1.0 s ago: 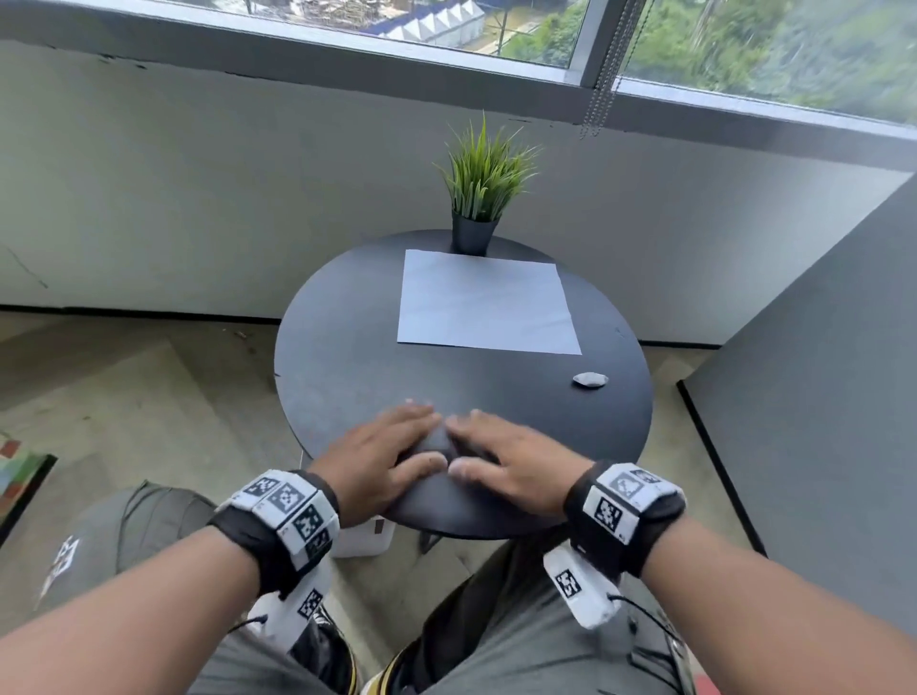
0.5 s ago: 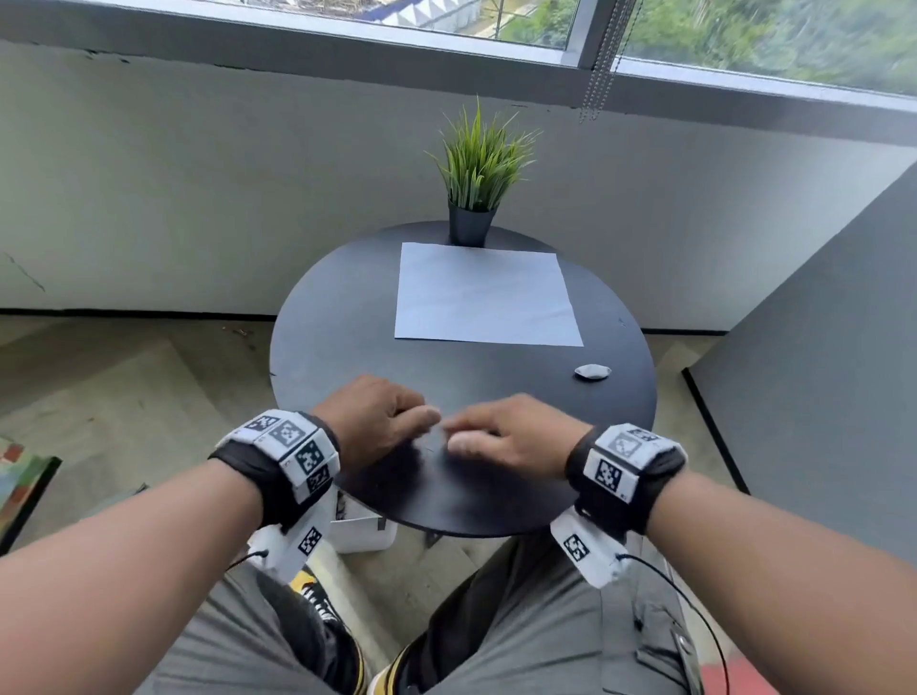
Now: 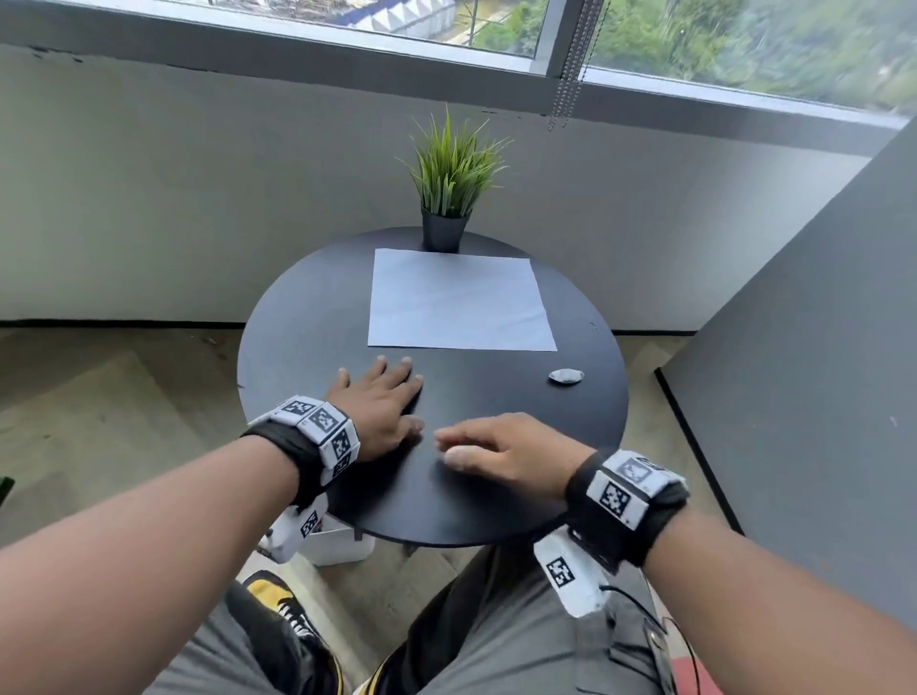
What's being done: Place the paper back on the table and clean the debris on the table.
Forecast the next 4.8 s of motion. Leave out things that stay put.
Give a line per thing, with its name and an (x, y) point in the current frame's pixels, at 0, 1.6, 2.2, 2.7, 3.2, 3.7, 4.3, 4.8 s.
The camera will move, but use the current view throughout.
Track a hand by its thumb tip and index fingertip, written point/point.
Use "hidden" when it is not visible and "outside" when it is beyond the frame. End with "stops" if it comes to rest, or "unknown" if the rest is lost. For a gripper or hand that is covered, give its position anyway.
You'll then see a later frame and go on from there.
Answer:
white plastic waste bin: (337, 536) (337, 536) (320, 529) (333, 547) (327, 544) (328, 557) (325, 567) (311, 558)
left hand: (420, 419)/(421, 380) (238, 412)/(227, 383) (277, 495)/(272, 507) (299, 519)/(293, 515) (269, 500)/(260, 518) (268, 520)/(259, 528) (252, 549)/(244, 552) (231, 546)/(228, 544)
right hand: (444, 458)/(435, 438) (497, 422)/(536, 397) (435, 466)/(461, 410) (392, 492)/(400, 432) (453, 452)/(495, 414) (322, 510)/(364, 432) (359, 507)/(393, 441) (341, 466)/(397, 414)

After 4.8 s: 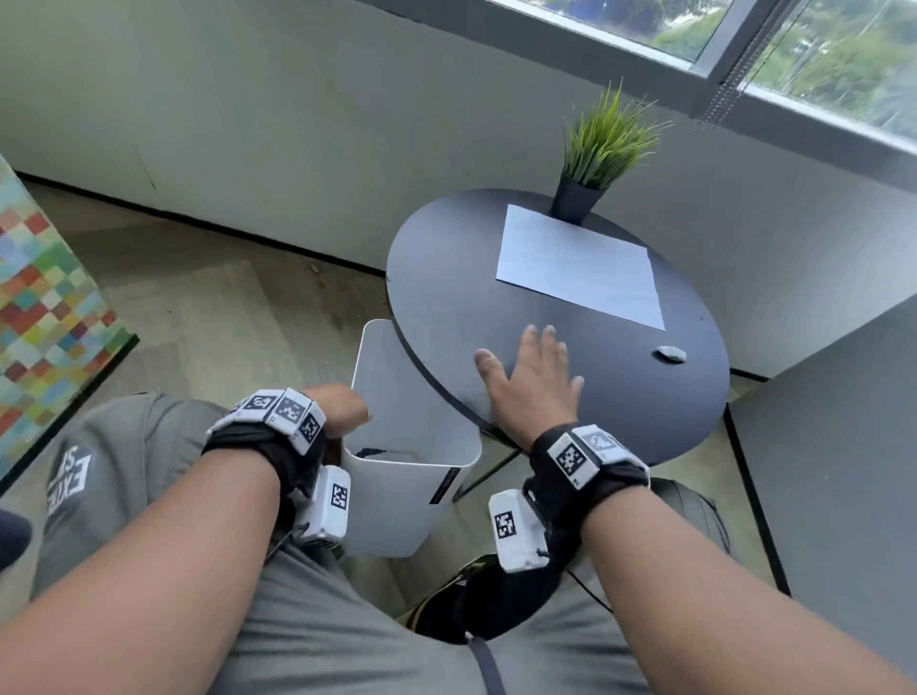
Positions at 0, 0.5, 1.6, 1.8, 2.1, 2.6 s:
right hand: (480, 357)/(526, 333) (466, 347)/(498, 322) (518, 345)/(558, 336) (416, 347)/(449, 317) (457, 367)/(474, 333) (505, 404)/(531, 368)

